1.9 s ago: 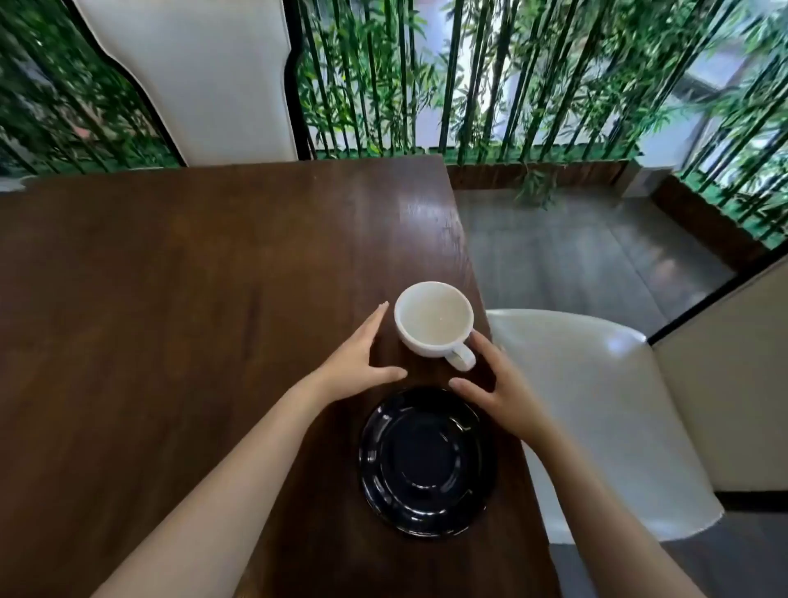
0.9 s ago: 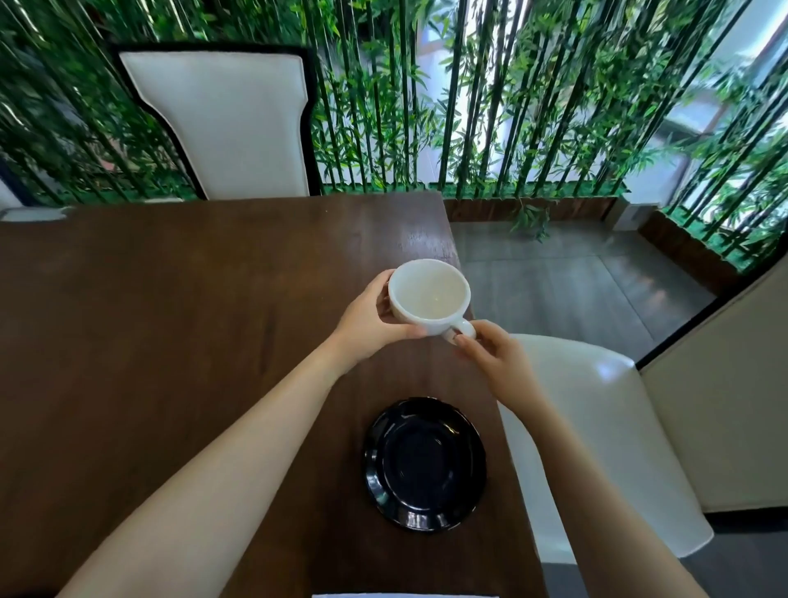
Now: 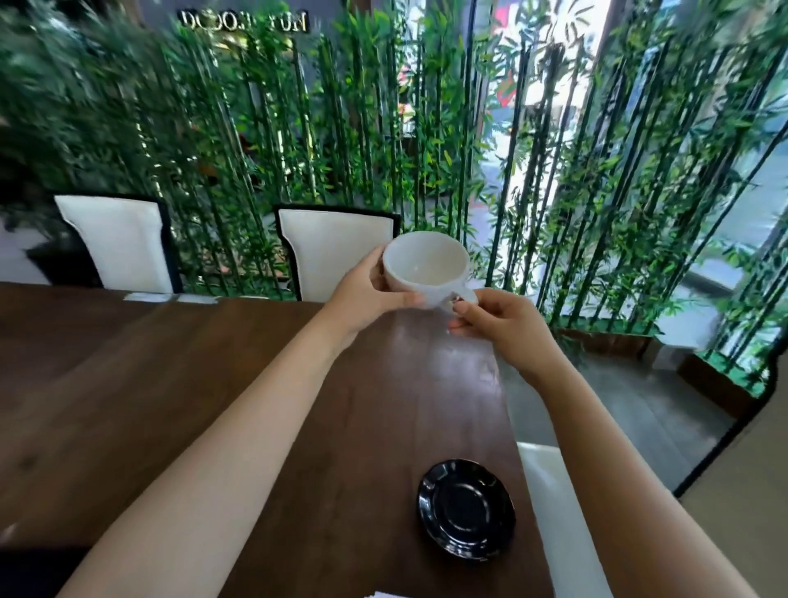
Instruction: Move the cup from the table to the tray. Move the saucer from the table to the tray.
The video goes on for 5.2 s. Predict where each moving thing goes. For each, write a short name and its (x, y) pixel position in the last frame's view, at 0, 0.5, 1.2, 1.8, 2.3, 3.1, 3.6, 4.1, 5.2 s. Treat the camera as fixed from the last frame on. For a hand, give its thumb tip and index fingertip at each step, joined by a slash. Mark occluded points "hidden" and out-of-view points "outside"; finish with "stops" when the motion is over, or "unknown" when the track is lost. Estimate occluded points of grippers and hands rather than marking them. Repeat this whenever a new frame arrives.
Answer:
white cup: (426, 269) (246, 266) outside outside outside stops
left hand: (423, 301)/(408, 250) (238, 307)/(220, 240) outside outside outside outside outside outside/(36, 457) (423, 483)/(427, 448)
right hand: (456, 305)/(459, 314) (281, 312)/(274, 320) outside outside outside outside outside/(18, 567) (107, 496)/(149, 469) (494, 507)/(506, 491)

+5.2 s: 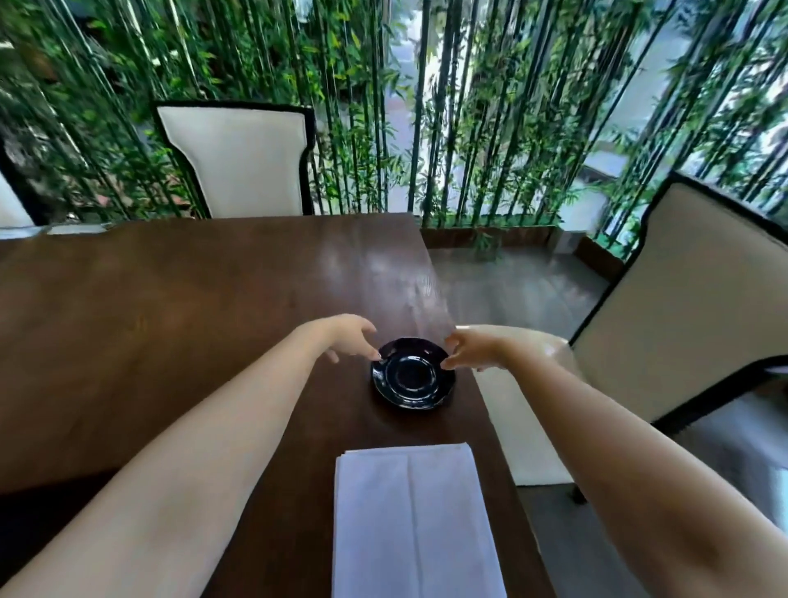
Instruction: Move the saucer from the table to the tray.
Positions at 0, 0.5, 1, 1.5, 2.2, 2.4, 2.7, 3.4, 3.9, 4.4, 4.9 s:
glossy black saucer: (412, 374) (411, 378) (410, 378) (397, 376) (248, 433) (158, 493) outside outside outside outside outside
left hand: (378, 355)/(377, 329) (383, 381)/(373, 352) (383, 389)/(389, 358) (365, 389)/(375, 355) (180, 480)/(186, 413) (61, 568)/(59, 484) outside outside outside outside outside
right hand: (441, 362)/(449, 351) (434, 387)/(443, 349) (444, 387)/(439, 345) (435, 379)/(424, 342) (290, 441)/(265, 396) (204, 495)/(169, 445) outside/(32, 535) outside outside outside outside

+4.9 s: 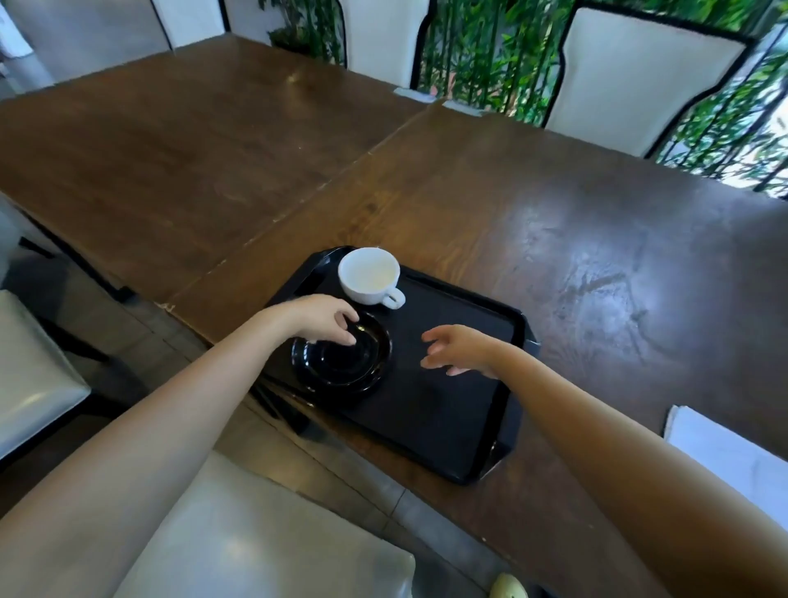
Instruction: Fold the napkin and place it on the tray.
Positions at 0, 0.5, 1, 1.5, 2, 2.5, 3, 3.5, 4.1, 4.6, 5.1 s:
white cloth napkin: (733, 469) (733, 469) (733, 469) outside outside outside outside outside outside outside outside
left hand: (356, 338)/(358, 316) (553, 366)/(552, 338) (704, 524)/(710, 500) (730, 561)/(715, 518) (693, 499)/(686, 481) outside (692, 496)/(681, 499) (646, 418)/(639, 427) (626, 426)/(618, 411) (670, 467)/(644, 426) (670, 471)/(634, 420)
right hand: (423, 363)/(422, 337) (610, 381)/(603, 360) (771, 519)/(760, 491) outside/(778, 550) outside/(756, 591) outside outside outside outside (688, 485)/(676, 437) (733, 482)/(732, 438)

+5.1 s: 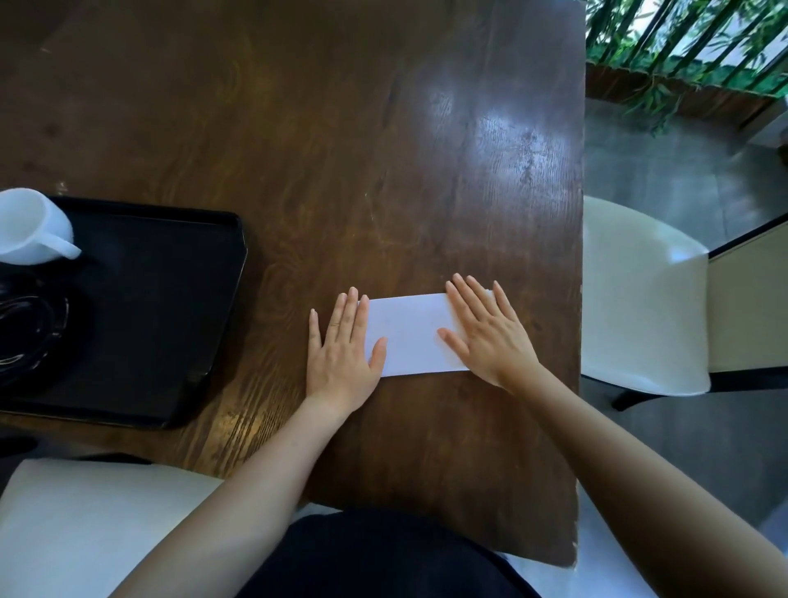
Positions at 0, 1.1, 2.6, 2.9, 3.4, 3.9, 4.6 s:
white cloth napkin: (416, 333) (429, 407) (418, 343) (418, 332) (418, 339) (417, 370) (420, 372)
left hand: (385, 336)/(361, 296) (445, 535)/(443, 464) (413, 263)/(411, 267) (406, 258)/(408, 253) (396, 277)/(399, 274) (379, 402)/(389, 393) (386, 404)/(390, 397)
right hand: (442, 325)/(451, 282) (484, 513)/(478, 462) (446, 277)/(443, 276) (443, 264)/(442, 263) (448, 281)/(447, 272) (444, 404)/(443, 380) (458, 413)/(459, 405)

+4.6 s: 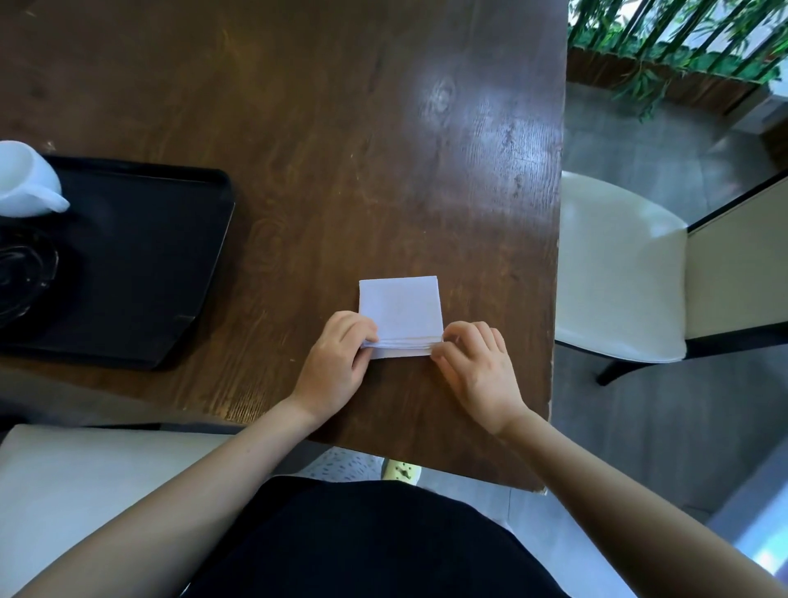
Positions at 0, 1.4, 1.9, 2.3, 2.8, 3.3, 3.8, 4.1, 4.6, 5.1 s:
white cloth napkin: (401, 317) (394, 321) (400, 319) (400, 318) (409, 319) (400, 320) (412, 296) (392, 294) (281, 299) (130, 290)
left hand: (369, 347)/(373, 340) (393, 336)/(393, 331) (403, 311)/(381, 274) (403, 311)/(379, 275) (402, 320)/(376, 278) (380, 309)/(350, 268) (394, 291)/(390, 287) (368, 316)/(376, 318) (174, 303)/(212, 287) (67, 306)/(75, 286)
right hand: (437, 354)/(439, 347) (411, 309)/(409, 271) (408, 309)/(409, 271) (408, 308)/(409, 268) (432, 310)/(429, 272) (431, 313)/(437, 272) (453, 287)/(460, 285) (449, 241)/(399, 269) (311, 252)/(306, 253) (153, 254)/(156, 254)

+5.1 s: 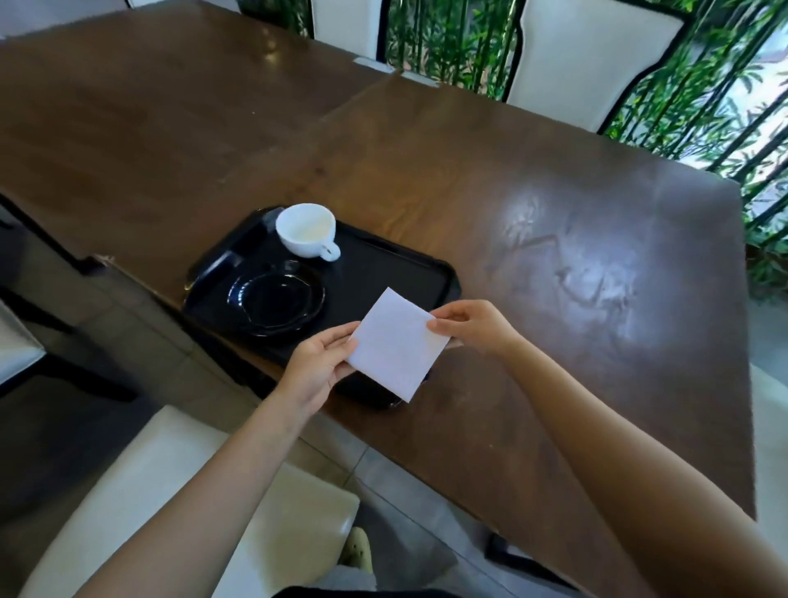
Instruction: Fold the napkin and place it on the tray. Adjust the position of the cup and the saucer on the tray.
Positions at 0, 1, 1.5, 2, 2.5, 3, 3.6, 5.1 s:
white cup: (307, 231) (307, 231) (306, 232) (312, 240) (319, 245) (328, 242) (334, 240) (331, 236)
white cloth napkin: (396, 344) (377, 319) stops
left hand: (354, 343)/(360, 328) (334, 315)/(340, 300) (279, 225)/(256, 214) (269, 218)/(272, 220) (271, 234)/(278, 228) (312, 263)/(302, 245) (322, 261)/(308, 248) (247, 321)/(236, 292)
right hand: (430, 323)/(426, 324) (408, 301)/(414, 306) (336, 245)/(344, 239) (352, 237)/(350, 233) (349, 227)/(345, 234) (355, 226)/(345, 225) (360, 222)/(348, 224) (353, 328)/(370, 294)

